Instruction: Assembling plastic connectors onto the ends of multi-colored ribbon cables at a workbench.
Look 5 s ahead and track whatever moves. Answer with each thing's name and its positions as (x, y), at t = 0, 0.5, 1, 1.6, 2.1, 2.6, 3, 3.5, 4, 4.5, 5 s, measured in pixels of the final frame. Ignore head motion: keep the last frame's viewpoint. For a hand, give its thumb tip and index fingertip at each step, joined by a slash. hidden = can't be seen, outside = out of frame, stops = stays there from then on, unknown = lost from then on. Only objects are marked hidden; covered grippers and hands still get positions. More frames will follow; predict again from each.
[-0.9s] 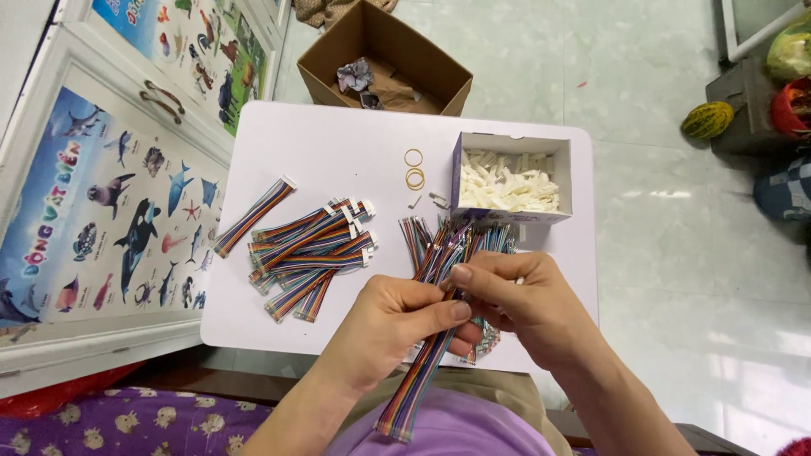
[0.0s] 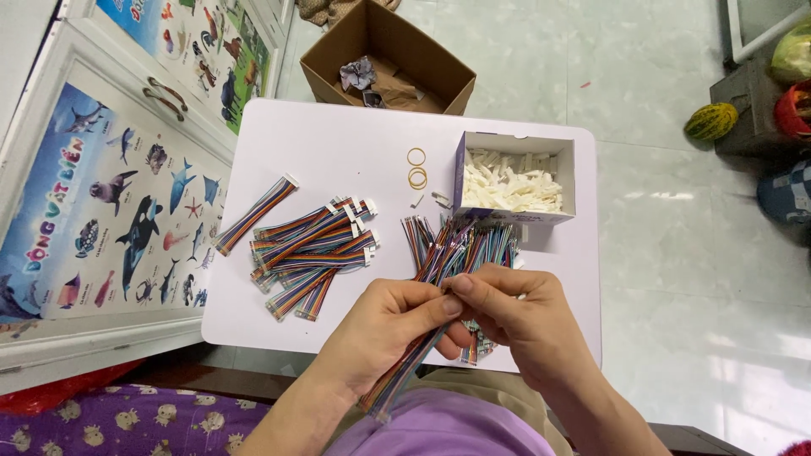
multi-colored ribbon cable: (412, 355) (407, 364) (399, 357) (374, 352) (368, 349) (371, 351) (374, 360) (397, 338) (399, 319) hidden hidden
white plastic connector: hidden (469, 281) (473, 291) (457, 316) (451, 314) (446, 310) (446, 307) (443, 306) (436, 296) hidden hidden
handful of white plastic connectors: hidden (491, 324) (497, 331) (513, 333) (501, 318) (492, 308) (490, 312) (487, 307) (477, 305) (562, 296) (503, 363)
left hand: (453, 301)/(464, 322) (445, 318)/(455, 332) (440, 313)/(453, 326) (436, 328)/(434, 348) (437, 325)/(429, 343) (438, 331)/(433, 343) (434, 320)/(436, 339) (430, 316)/(423, 337) (429, 318)/(414, 332) (485, 347)/(485, 315) (447, 314)/(440, 296)
right hand: (466, 281)/(452, 295) (461, 290)/(452, 276) (462, 299)/(448, 288) (469, 314)/(451, 310) (463, 313)/(452, 311) (457, 313)/(448, 308) (455, 314)/(450, 313) (451, 310)/(445, 309) (443, 302)/(437, 301) (553, 233)/(529, 241) (467, 307)/(468, 334)

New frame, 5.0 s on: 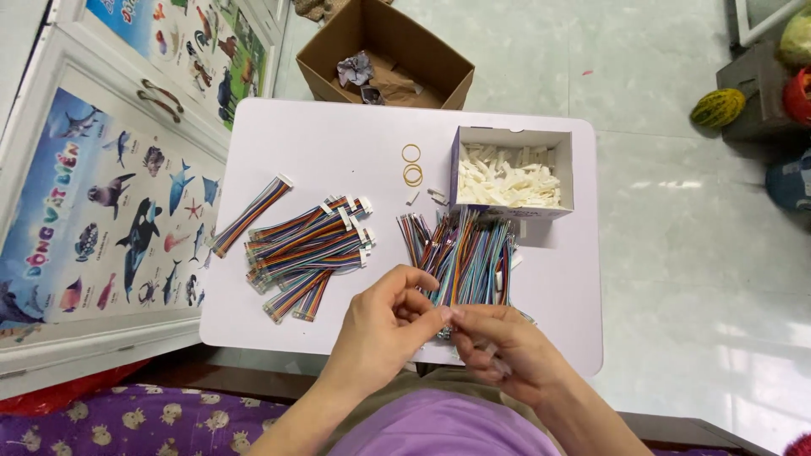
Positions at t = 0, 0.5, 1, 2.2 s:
multi-colored ribbon cable: (456, 266) (475, 258) (433, 264) (427, 357)
handful of white plastic connectors: (498, 361) (489, 347) (480, 333) hidden
left hand: (439, 314)/(433, 296) (441, 326)/(427, 288) (441, 312)/(457, 319) (455, 321)/(466, 330)
right hand: (461, 306)/(462, 333) (452, 314)/(467, 343) (447, 342)/(445, 349) (465, 282)/(465, 299)

